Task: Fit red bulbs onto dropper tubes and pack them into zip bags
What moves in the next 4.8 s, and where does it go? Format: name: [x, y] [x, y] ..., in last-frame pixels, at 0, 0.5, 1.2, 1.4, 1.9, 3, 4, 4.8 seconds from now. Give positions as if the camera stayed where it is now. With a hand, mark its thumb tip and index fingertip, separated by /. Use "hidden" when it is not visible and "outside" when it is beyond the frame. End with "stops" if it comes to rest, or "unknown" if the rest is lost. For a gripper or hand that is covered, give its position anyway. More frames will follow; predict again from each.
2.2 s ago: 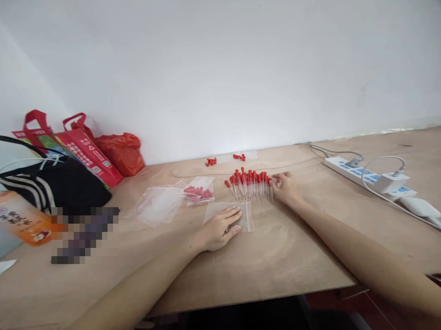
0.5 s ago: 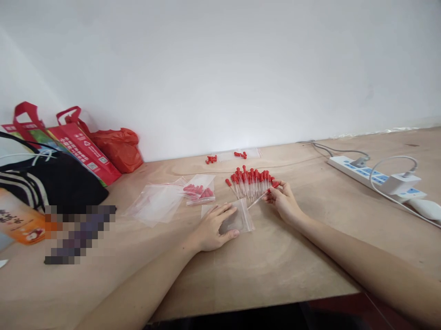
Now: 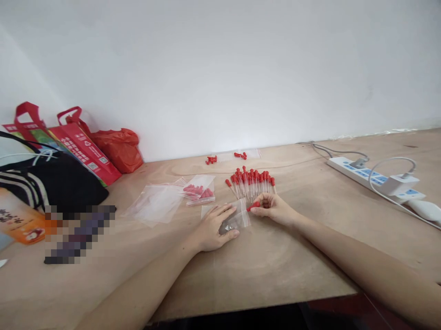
clear zip bag: [227, 216] [226, 218] [230, 218] [230, 219] [233, 219] [233, 219] [231, 216] [233, 206]
red-bulb droppers: [248, 210] [241, 215] [236, 218] [236, 224] [235, 224] [236, 224] hidden hidden
red-bulb droppers: hidden hidden hidden hidden [265, 184] [267, 196] [239, 214] hidden
left hand: [238, 234]/[238, 209] [229, 228]/[234, 214] [223, 230]/[230, 214] [220, 234]/[229, 216] [219, 231]/[225, 223] [215, 236]/[223, 216] [217, 233]/[227, 218] [220, 221]/[228, 208]
right hand: [252, 211]/[258, 206] [252, 213]/[250, 212] [249, 217]/[249, 214] [249, 223]/[247, 221] [258, 178]/[258, 182] [272, 181]/[274, 185] [251, 211]/[251, 214] [253, 171]/[257, 173]

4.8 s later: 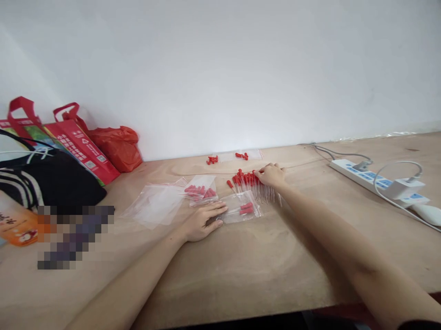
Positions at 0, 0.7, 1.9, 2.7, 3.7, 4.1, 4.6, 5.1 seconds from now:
red-bulb droppers: [265, 180] [267, 188] hidden hidden hidden hidden hidden hidden
red-bulb droppers: hidden hidden [273, 182] [271, 189] [248, 206] [243, 207] hidden hidden
red-bulb droppers: hidden hidden hidden hidden hidden hidden [276, 188] [286, 190]
left hand: [222, 223]/[230, 209] [222, 224]/[229, 212] [222, 227]/[233, 217] [222, 228]/[231, 207] [223, 229]/[234, 213] [223, 230]/[235, 216] stops
right hand: [255, 172]/[259, 174] [275, 176]/[277, 182] [267, 173]/[269, 173] [280, 173]/[283, 177] [259, 205]/[260, 203] [255, 204]/[250, 205] [259, 198]/[256, 198] [282, 187]/[282, 180]

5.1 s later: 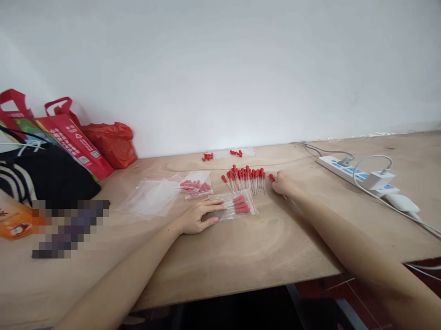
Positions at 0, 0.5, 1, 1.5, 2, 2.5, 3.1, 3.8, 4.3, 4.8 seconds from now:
clear zip bag: [232, 204] [232, 206] [232, 206] [231, 205] [231, 205] [225, 225] [210, 186] [199, 184] stops
clear zip bag: hidden hidden hidden hidden hidden hidden hidden hidden [157, 191] [198, 190]
red-bulb droppers: [276, 184] [263, 187] [261, 189] [247, 198] [236, 203] hidden hidden hidden hidden hidden
left hand: [217, 220]/[227, 209] [217, 221]/[228, 209] [217, 221]/[227, 209] [217, 220]/[228, 209] [217, 220]/[228, 212] [234, 213]/[231, 189] [216, 175]/[214, 169] [189, 188]/[187, 181] [161, 198]/[160, 201] [188, 197]/[196, 191]
right hand: [272, 182]/[273, 175] [261, 183]/[267, 175] [257, 187]/[268, 182] [250, 200]/[251, 196] [247, 194]/[251, 204] [239, 211]/[234, 201] [246, 195]/[245, 187] [247, 196]/[247, 190] [248, 199]/[246, 195] [257, 189]/[254, 189]

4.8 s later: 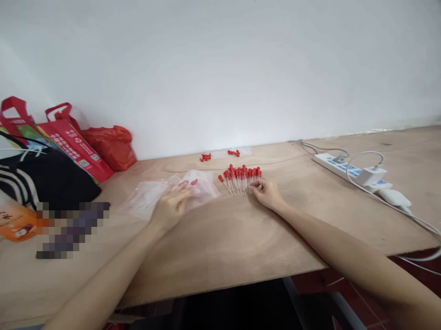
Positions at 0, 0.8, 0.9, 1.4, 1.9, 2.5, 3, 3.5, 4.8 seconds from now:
clear zip bag: [195, 190] [228, 215] [228, 215] [229, 215] [226, 213] [224, 213] [229, 212] [233, 212] [233, 211]
red-bulb droppers: hidden [244, 175] [243, 173] [259, 191] [247, 202] [237, 209] [236, 216] stops
left hand: [185, 197]/[194, 191] [221, 227]/[227, 213] [221, 227]/[227, 213] [223, 226]/[228, 212] [224, 226]/[228, 208] [224, 223]/[229, 209] [220, 226]/[226, 215] [220, 228]/[227, 217] [220, 224]/[227, 210]
right hand: [253, 188]/[250, 188] [239, 174]/[239, 168] [241, 172]/[242, 164] [255, 189]/[264, 174] [252, 199]/[253, 196] [246, 205]/[247, 203] [249, 213]/[250, 210] [252, 194]/[254, 196] [259, 187]/[262, 187]

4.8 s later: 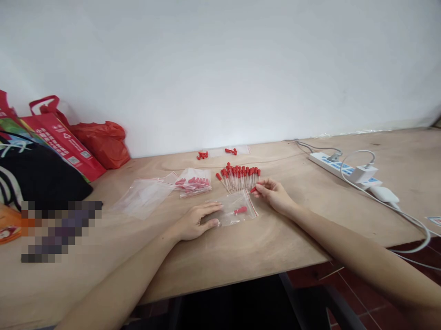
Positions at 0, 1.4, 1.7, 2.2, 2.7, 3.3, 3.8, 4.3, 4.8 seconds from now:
red-bulb droppers: [250, 193] [235, 210] [235, 210] hidden hidden hidden hidden hidden hidden
red-bulb droppers: hidden [265, 182] [262, 190] [242, 203] [234, 206] hidden hidden hidden hidden
red-bulb droppers: hidden hidden hidden hidden hidden [257, 177] [266, 191] [255, 188] [236, 204]
right hand: [257, 185]/[260, 185] [265, 169]/[266, 171] [270, 178]/[274, 177] [245, 201]/[249, 198] [245, 202]/[243, 205] [256, 170]/[257, 171] [271, 175]/[274, 175] [262, 179]/[268, 180] [242, 201]/[244, 199]

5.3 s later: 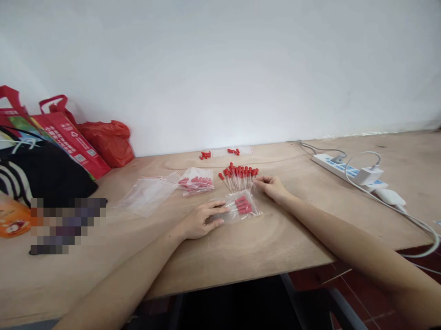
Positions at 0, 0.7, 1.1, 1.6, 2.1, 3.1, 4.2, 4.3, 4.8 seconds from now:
clear zip bag: [236, 207] [235, 208] [234, 207] [234, 207] [234, 207] [238, 207] [204, 175] [203, 180] [204, 181]
red-bulb dropper: hidden [254, 179] [261, 182] [259, 192] [245, 201] hidden hidden hidden hidden
red-bulb dropper: hidden hidden [270, 175] [267, 184] [274, 186] [268, 189] [267, 179] [267, 180] [263, 177]
left hand: [222, 221]/[231, 208] [222, 221]/[230, 210] [221, 222]/[231, 209] [222, 222]/[231, 209] [222, 222]/[231, 208] [232, 206]/[231, 192] [208, 175]/[211, 169] [204, 179]/[210, 176] [166, 187]/[159, 184]
right hand: [253, 182]/[252, 184] [255, 170]/[256, 171] [273, 166]/[273, 169] [266, 181]/[267, 181] [254, 201]/[250, 197] [267, 189]/[265, 185] [272, 182]/[266, 183] [272, 183]/[265, 184] [269, 182]/[263, 181]

